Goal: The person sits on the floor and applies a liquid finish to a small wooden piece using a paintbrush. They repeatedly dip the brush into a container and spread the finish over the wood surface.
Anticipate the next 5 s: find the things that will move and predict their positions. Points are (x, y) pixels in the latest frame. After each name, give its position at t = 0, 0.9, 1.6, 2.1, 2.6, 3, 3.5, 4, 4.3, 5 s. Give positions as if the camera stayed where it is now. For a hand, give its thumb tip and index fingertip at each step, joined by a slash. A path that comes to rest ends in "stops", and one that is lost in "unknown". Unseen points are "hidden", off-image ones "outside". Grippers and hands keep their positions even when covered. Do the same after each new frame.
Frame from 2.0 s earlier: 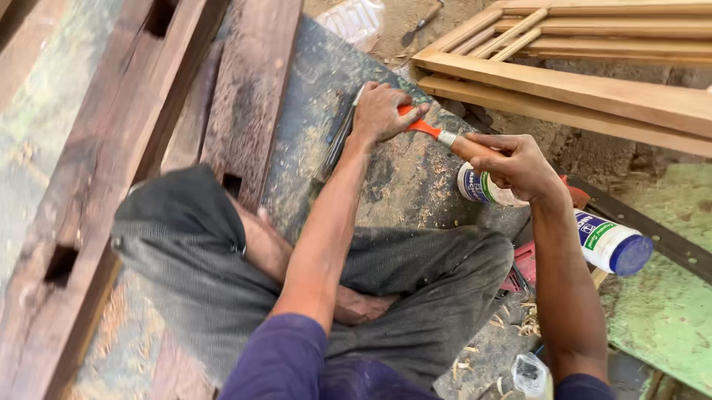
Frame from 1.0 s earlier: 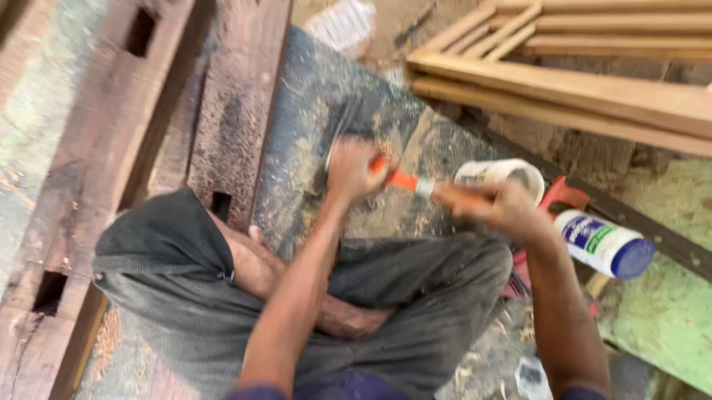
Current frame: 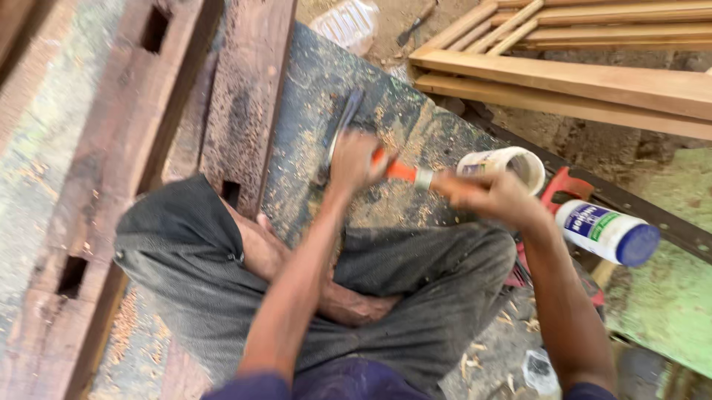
wide orange chisel with wooden handle: (403, 171) (406, 154) (409, 134) (404, 157) (393, 196) (402, 141) (416, 122) (411, 131) (398, 186) (388, 194)
left hand: (402, 151)/(381, 159) (406, 166)/(382, 143) (403, 117)/(384, 128) (396, 141)/(376, 141) (391, 172)/(370, 181) (396, 127)/(378, 140) (411, 101)/(393, 107) (405, 124)/(386, 129) (396, 159)/(379, 167) (381, 171)/(368, 180)
right hand: (452, 203)/(449, 177) (452, 185)/(445, 162) (455, 168)/(450, 144) (452, 185)/(446, 159) (444, 221)/(438, 193) (450, 180)/(446, 156) (464, 154)/(458, 130) (460, 175)/(455, 148) (448, 211)/(444, 189) (440, 222)/(430, 191)

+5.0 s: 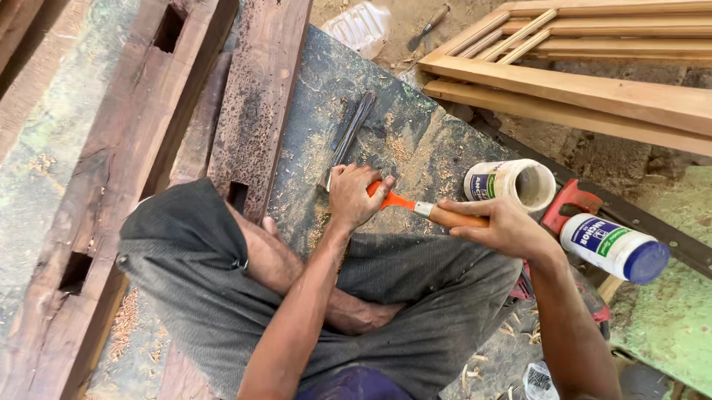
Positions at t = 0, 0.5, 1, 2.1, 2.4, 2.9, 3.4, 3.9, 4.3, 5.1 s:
wide orange chisel with wooden handle: (400, 201) (408, 178) (424, 134) (430, 125) (407, 194) (425, 139) (434, 131) (429, 144) (403, 188) (419, 133)
left hand: (395, 178)/(380, 185) (404, 155)/(389, 160) (418, 116)/(399, 122) (422, 141)/(402, 118) (402, 184)/(386, 169) (422, 150)/(401, 130) (431, 141)/(408, 114) (422, 160)/(400, 135) (401, 177)/(387, 160) (407, 151)/(390, 132)
right hand: (452, 233)/(444, 201) (459, 207)/(457, 182) (468, 171)/(464, 146) (479, 162)/(472, 139) (458, 216)/(448, 187) (478, 175)/(469, 146) (485, 164)/(478, 136) (479, 180)/(473, 153) (458, 213)/(449, 185) (465, 168)/(459, 149)

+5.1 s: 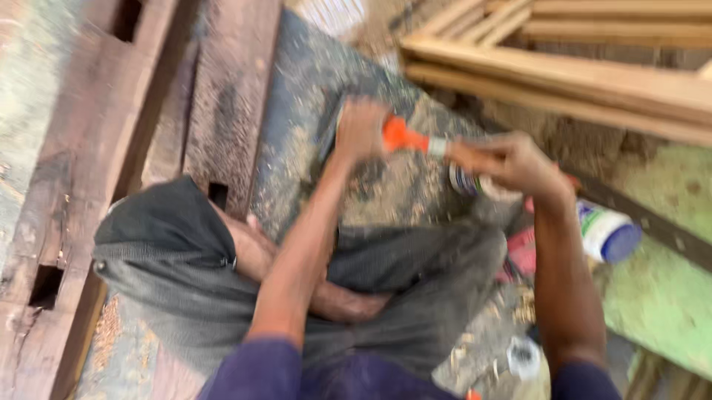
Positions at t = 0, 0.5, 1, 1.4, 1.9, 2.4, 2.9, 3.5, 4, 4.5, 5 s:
wide orange chisel with wooden handle: (416, 140) (401, 191) (397, 194) (420, 140) (422, 141) (406, 192) (401, 196) (414, 173) (426, 153) (394, 201) (402, 197)
left hand: (404, 158)/(387, 139) (390, 182)/(378, 167) (396, 188)/(374, 176) (415, 152)/(393, 122) (416, 163)/(393, 136) (400, 186)/(381, 166) (393, 184)/(381, 172) (410, 171)/(392, 152) (420, 167)/(406, 139) (389, 198)/(407, 159) (395, 154)/(362, 137)
right hand: (464, 174)/(457, 155) (453, 214)/(444, 187) (450, 218)/(441, 194) (468, 168)/(460, 143) (477, 176)/(470, 153) (462, 213)/(450, 183) (455, 214)/(447, 189) (471, 194)/(460, 172) (476, 186)/(468, 168) (402, 234)/(403, 214) (400, 244)/(408, 219)

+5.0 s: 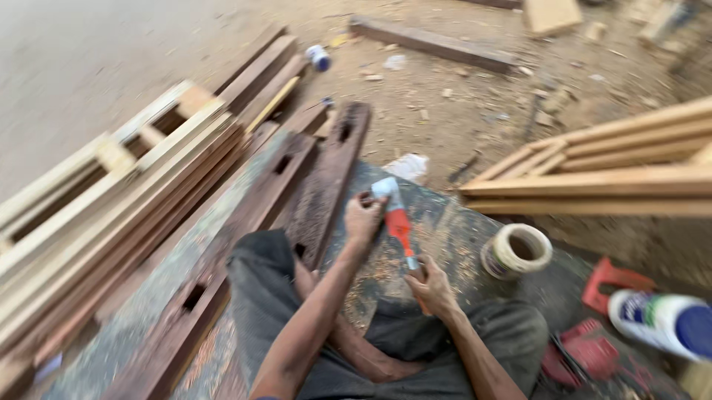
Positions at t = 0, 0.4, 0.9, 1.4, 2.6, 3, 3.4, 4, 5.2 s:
wide orange chisel with wooden handle: (403, 236) (400, 233) (404, 230) (410, 234) (436, 243) (436, 245) (436, 246) (431, 253) (432, 253)
left hand: (387, 199)/(370, 195) (378, 170)/(378, 182) (387, 162)/(382, 175) (408, 159)/(401, 176) (412, 216)/(406, 205) (419, 236)/(409, 209) (414, 245)/(410, 214) (409, 255)/(400, 220) (419, 259)/(405, 216)
right hand: (407, 277)/(416, 260) (401, 270)/(410, 254) (401, 264)/(409, 252) (402, 262)/(411, 256) (413, 236)/(418, 220) (415, 238)/(416, 221) (420, 244)/(419, 225) (412, 252)/(410, 233) (409, 255)/(410, 240)

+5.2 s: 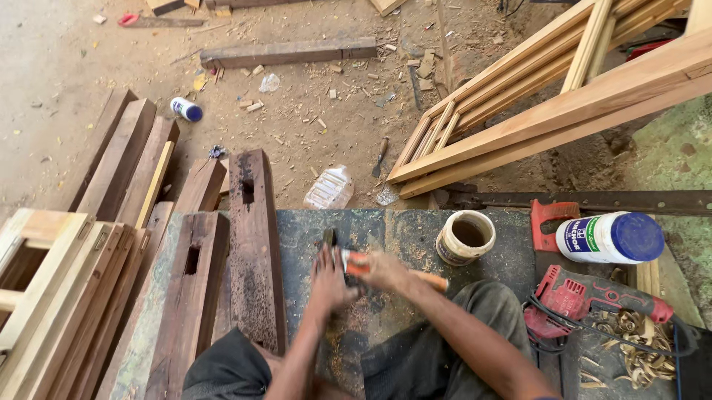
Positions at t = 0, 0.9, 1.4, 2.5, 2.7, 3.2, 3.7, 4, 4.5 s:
wide orange chisel with wooden handle: (376, 269) (377, 251) (375, 236) (378, 245) (380, 254) (392, 250) (400, 297) (407, 310) (421, 279)
left hand: (366, 283)/(332, 247) (364, 273)/(332, 236) (359, 255)/(331, 216) (363, 267)/(336, 227) (367, 271)/(336, 235) (367, 243)/(349, 209) outside/(576, 366) outside outside/(639, 375)
right hand: (355, 284)/(350, 265) (356, 264)/(349, 250) (350, 244)/(343, 228) (353, 254)/(346, 238) (355, 261)/(349, 245) (365, 244)/(360, 221) (394, 281)/(378, 268) (393, 283)/(380, 271) (418, 254)/(406, 256)

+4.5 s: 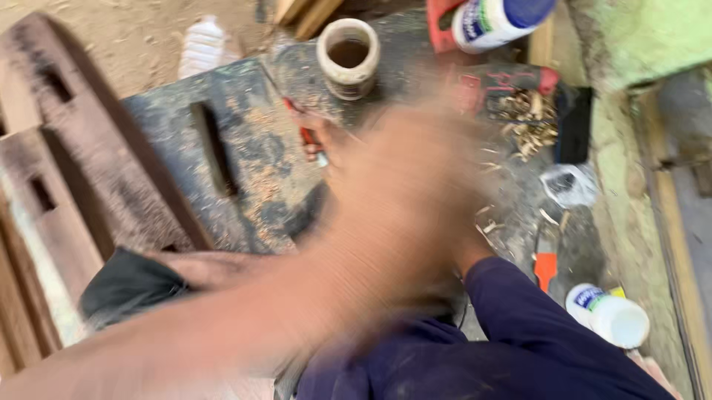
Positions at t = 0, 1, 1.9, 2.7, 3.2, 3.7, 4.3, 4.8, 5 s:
wide orange chisel with wooden handle: (310, 141) (298, 176) (288, 167) (285, 163) (291, 180) (293, 185) (304, 93) (199, 49) (180, 102)
left hand: (464, 173)/(461, 131) (238, 147)/(236, 143) (231, 135)/(226, 134) (229, 131)/(223, 116) (219, 146)/(237, 154) (228, 153)/(239, 155) outside outside (33, 26)/(80, 38)
right hand: (295, 114)/(289, 123) (284, 146)/(272, 175) (281, 139)/(265, 170) (276, 135)/(260, 166) (273, 153)/(275, 182) (278, 174)/(271, 181) (318, 87)/(291, 91) (307, 197)/(308, 204) (286, 180)/(284, 185)

